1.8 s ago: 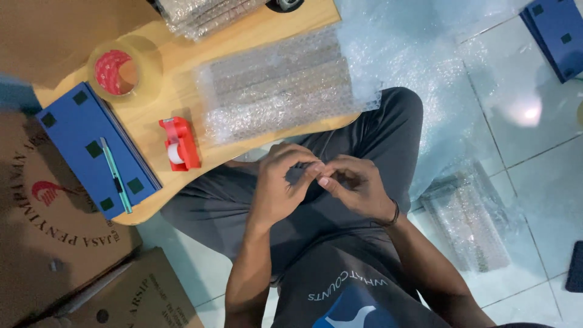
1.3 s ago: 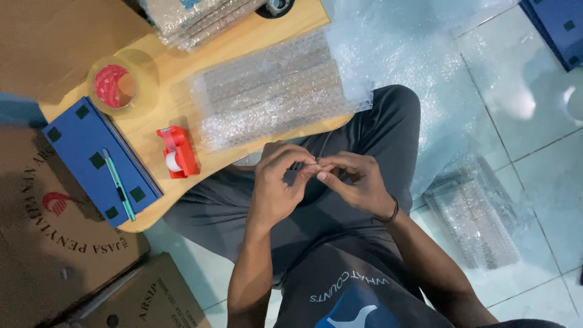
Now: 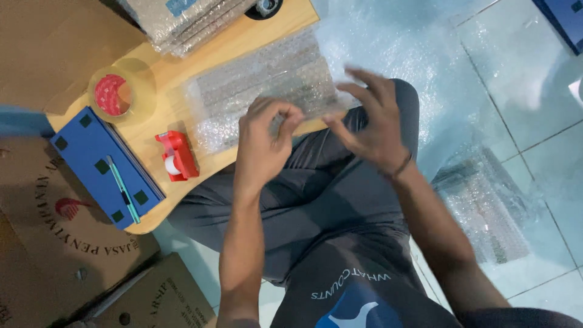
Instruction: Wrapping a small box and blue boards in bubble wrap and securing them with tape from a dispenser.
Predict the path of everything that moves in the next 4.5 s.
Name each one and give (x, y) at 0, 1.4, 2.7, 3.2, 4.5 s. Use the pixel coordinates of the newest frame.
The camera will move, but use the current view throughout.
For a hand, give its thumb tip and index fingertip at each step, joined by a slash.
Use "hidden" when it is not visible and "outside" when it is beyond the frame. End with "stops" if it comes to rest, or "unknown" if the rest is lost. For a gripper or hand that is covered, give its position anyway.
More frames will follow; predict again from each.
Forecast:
left hand: (298, 108)/(302, 118) (302, 84)/(299, 84) (281, 99)/(276, 111) (298, 191)/(294, 198) (238, 117)/(204, 99)
right hand: (322, 110)/(336, 83) (307, 101)/(314, 81) (306, 93)/(319, 83) (311, 86)/(321, 79) (347, 35)/(355, 53)

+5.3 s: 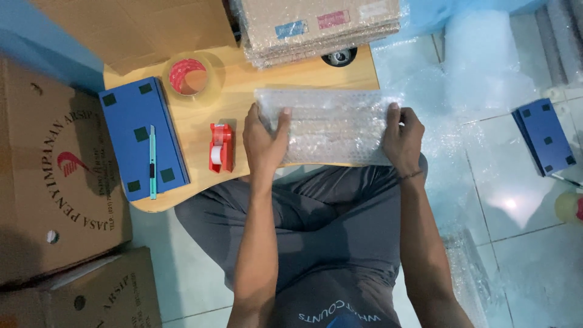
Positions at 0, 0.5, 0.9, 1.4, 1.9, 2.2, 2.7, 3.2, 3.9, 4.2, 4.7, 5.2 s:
bubble-wrapped flat package: (328, 127) (329, 18) outside outside outside outside (293, 25) stops
stack of wrapped cardboard packages: (319, 26) (319, 26) (319, 26) (315, 46) (314, 48) (316, 51) (305, 68) stops
left hand: (289, 111)/(256, 105) (300, 86)/outside (273, 43)/outside (291, 47)/(220, 19) (271, 36)/(248, 47) (272, 35)/(251, 52) (276, 83)/(234, 69) (250, 227)/(242, 207) (166, 193)/(151, 186) (262, 250)/(260, 248) (439, 194)/(433, 185) (423, 174)/(414, 166)
right hand: (399, 104)/(392, 118) outside/(430, 8) outside (386, 4)/outside (384, 1)/(392, 7) (384, 2)/(396, 16) (364, 116)/(404, 85) (301, 200)/(308, 171) (299, 203)/(305, 183) (347, 192)/(348, 189) (472, 172)/(495, 169) (455, 156)/(468, 151)

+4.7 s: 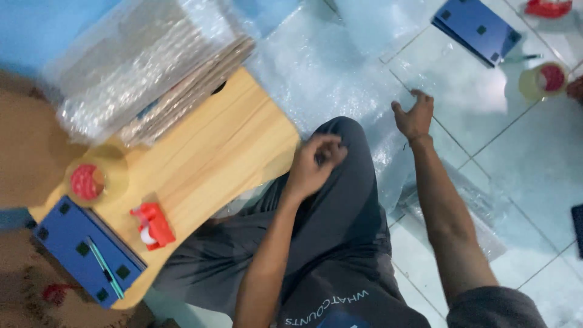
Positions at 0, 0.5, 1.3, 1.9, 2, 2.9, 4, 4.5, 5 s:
clear bubble wrap sheet: (351, 87) (348, 83) (475, 101) (214, 150) (199, 149) (204, 133) (194, 133) (196, 126) (196, 126)
left hand: (344, 150)/(339, 142) (342, 129)/(333, 124) (336, 110)/(363, 103) (197, 166)/(144, 116) (172, 164)/(102, 124) (121, 116)/(52, 127) (224, 163)/(205, 143) (217, 164)/(201, 147) (216, 176)/(198, 158)
right hand: (394, 103)/(413, 90) (376, 94)/(386, 83) (483, 133)/(474, 117) (374, 135)/(355, 93) (332, 133)/(318, 91) (225, 155)/(219, 132) (229, 172)/(220, 138) stops

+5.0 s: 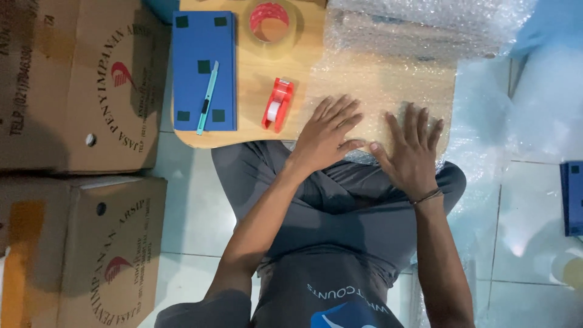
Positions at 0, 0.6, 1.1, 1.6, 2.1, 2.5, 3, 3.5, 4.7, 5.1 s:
teal utility knife: (208, 97) (205, 98) (241, 94) (248, 95) stops
blue board with dark squares: (204, 67) (204, 67) (204, 67) (190, 71) (189, 67) (222, 74) (313, 116) (393, 123) (389, 115) (387, 118)
left hand: (362, 141)/(364, 115) (217, 107)/(203, 100) (239, 101)/(236, 100) (231, 99)/(169, 79) (227, 100)/(164, 73) (247, 125)/(193, 78) (297, 170)/(275, 107) (323, 127)/(320, 120) (334, 118)/(330, 121) (335, 121)/(320, 109)
right hand: (370, 146)/(390, 114) (349, 154)/(361, 128) (337, 162)/(345, 142) (336, 161)/(341, 144) (328, 161)/(332, 145) (328, 89)/(322, 68) (381, 87)/(365, 81) (461, 133)/(451, 119) (433, 117)/(444, 116) (426, 120)/(453, 112)

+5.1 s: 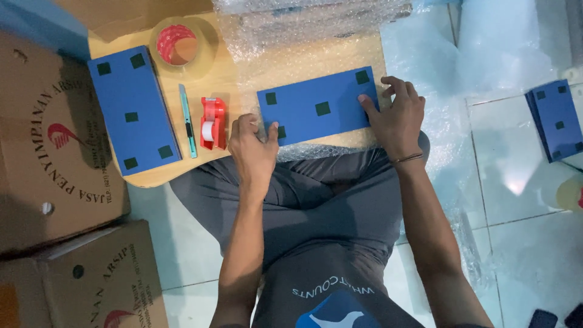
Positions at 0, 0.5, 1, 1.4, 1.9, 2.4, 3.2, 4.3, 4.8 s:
blue board with dark squares: (321, 107) (320, 109) (319, 119) (322, 121) (320, 117) stops
red tape dispenser: (212, 123) (212, 123) (212, 123) (212, 123) (212, 123) (212, 123) (212, 123) (274, 163) (297, 186)
left hand: (273, 124)/(255, 117) (298, 164)/(299, 136) (288, 150)/(286, 146) (282, 141)/(280, 134) (282, 140)/(278, 137) (312, 167)/(319, 151) (295, 161)/(294, 146) (268, 174)/(263, 153) (289, 194)/(303, 176)
right hand: (362, 96)/(384, 80) (341, 151)/(331, 132) (336, 146)/(334, 138) (352, 130)/(354, 121) (297, 182)/(303, 148) (312, 173)/(309, 137) (352, 154)/(351, 134) (334, 176)/(331, 163) (314, 187)/(315, 181)

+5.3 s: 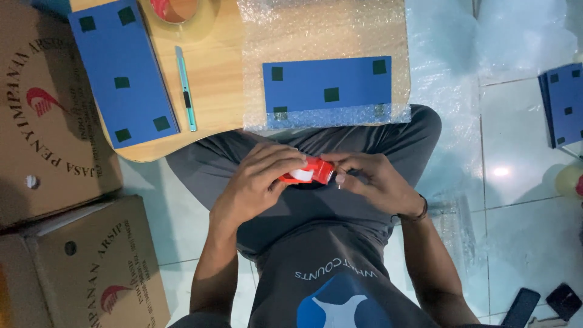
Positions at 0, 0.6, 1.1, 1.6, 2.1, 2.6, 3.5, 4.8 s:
red tape dispenser: (306, 171) (312, 174) (318, 172) (317, 172) (318, 171) (318, 171) (316, 165) (319, 164)
left hand: (294, 174)/(308, 161) (300, 180)/(309, 167) (305, 179)/(314, 162) (304, 177)/(311, 158) (306, 176)/(313, 156) (306, 177)/(312, 156) (305, 170)/(308, 146) (309, 171)/(308, 149)
right hand: (338, 175)/(337, 182) (346, 181)/(345, 184) (348, 181)/(352, 183) (353, 182)/(354, 184) (352, 187)/(356, 186) (353, 183)/(356, 184) (354, 177)/(363, 183) (353, 174)/(362, 181)

